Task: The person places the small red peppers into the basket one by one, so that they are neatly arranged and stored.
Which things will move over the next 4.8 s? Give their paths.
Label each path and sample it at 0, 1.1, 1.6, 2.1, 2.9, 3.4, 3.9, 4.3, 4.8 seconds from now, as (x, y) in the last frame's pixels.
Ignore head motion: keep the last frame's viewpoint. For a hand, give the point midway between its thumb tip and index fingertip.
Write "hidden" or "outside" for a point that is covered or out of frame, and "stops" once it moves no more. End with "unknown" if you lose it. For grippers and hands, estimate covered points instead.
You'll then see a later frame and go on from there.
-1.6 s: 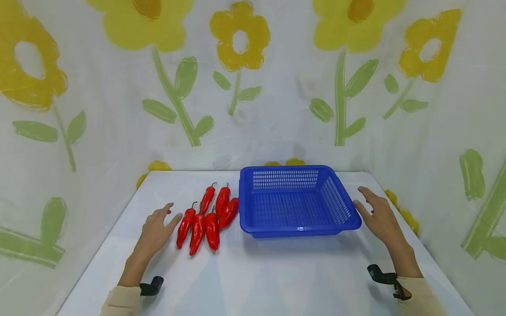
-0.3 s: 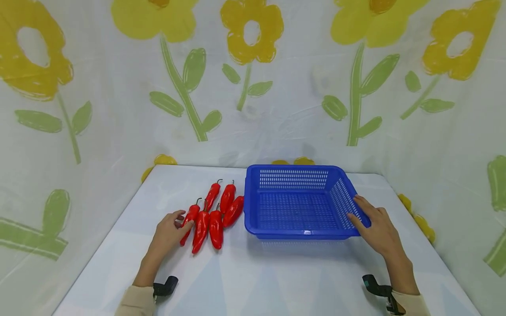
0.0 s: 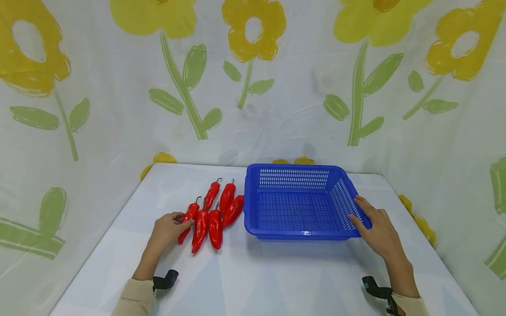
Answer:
small red pepper: (189, 220) (193, 214) (198, 209) (214, 193) (247, 185) (266, 182) (289, 181) (304, 187) (318, 193)
left hand: (185, 222) (189, 213) (194, 208) (208, 194) (242, 183) (261, 181) (285, 179) (300, 185) (315, 193)

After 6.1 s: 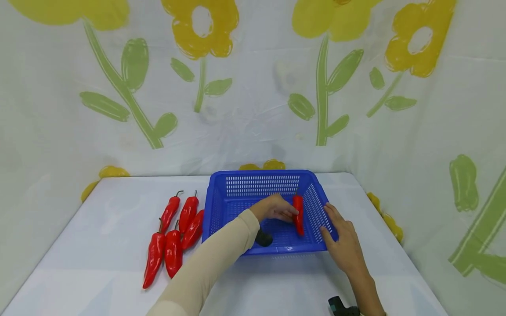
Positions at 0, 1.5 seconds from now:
left hand: (295, 214) (285, 197)

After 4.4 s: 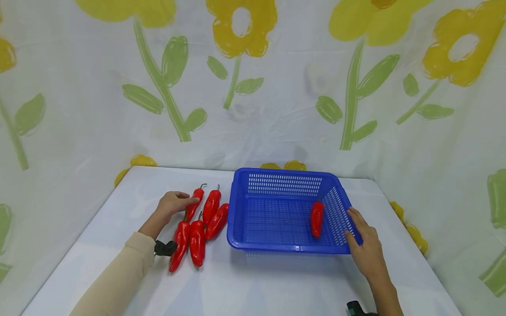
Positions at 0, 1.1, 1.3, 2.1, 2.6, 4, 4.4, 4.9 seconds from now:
small red pepper: (195, 203) (194, 192) (196, 189) (217, 187) (235, 190) (273, 197) (283, 203) (291, 208)
left hand: (190, 201) (190, 189) (191, 187) (211, 184) (230, 185) (267, 193) (279, 198) (287, 205)

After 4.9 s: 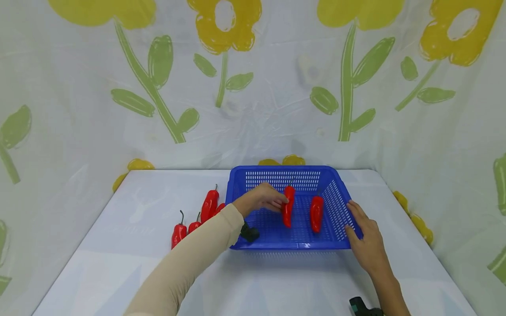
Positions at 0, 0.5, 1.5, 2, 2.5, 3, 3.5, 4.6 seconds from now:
small red pepper: (288, 205) (295, 210) (304, 213) stops
small red pepper: (178, 237) (178, 237) (178, 237) (178, 237) (178, 237) (178, 237) (178, 237) (168, 257)
left hand: (285, 202) (293, 205) (299, 207) (291, 194) (268, 182) (232, 179) (195, 197) (173, 239)

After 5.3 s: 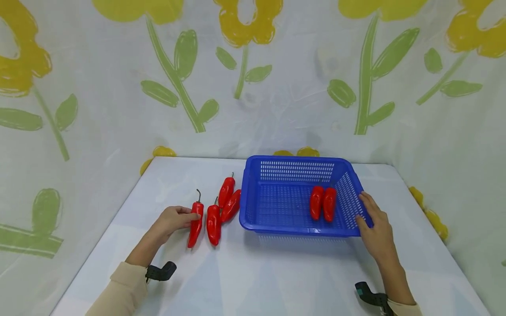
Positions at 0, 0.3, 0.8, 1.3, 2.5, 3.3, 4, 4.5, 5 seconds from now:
small red pepper: (195, 223) (197, 218) (205, 212) (217, 202) (259, 188) (281, 185) (293, 196) (300, 200) (306, 202)
left hand: (192, 217) (194, 212) (203, 204) (215, 194) (256, 179) (280, 177) (291, 188) (298, 193) (302, 192)

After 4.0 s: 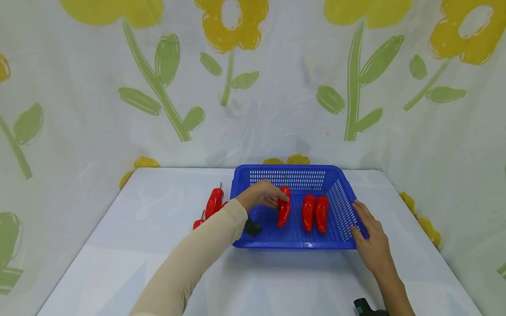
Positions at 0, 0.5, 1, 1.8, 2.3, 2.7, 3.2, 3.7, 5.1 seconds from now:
small red pepper: (285, 206) (291, 210) (299, 212) stops
small red pepper: (214, 203) (214, 203) (214, 203) (214, 203) (214, 203) (214, 203) (214, 203) (212, 204) (208, 192)
left hand: (282, 197) (290, 202) (294, 201) (289, 191) (261, 174) (232, 175) (206, 190) (209, 199) (204, 189)

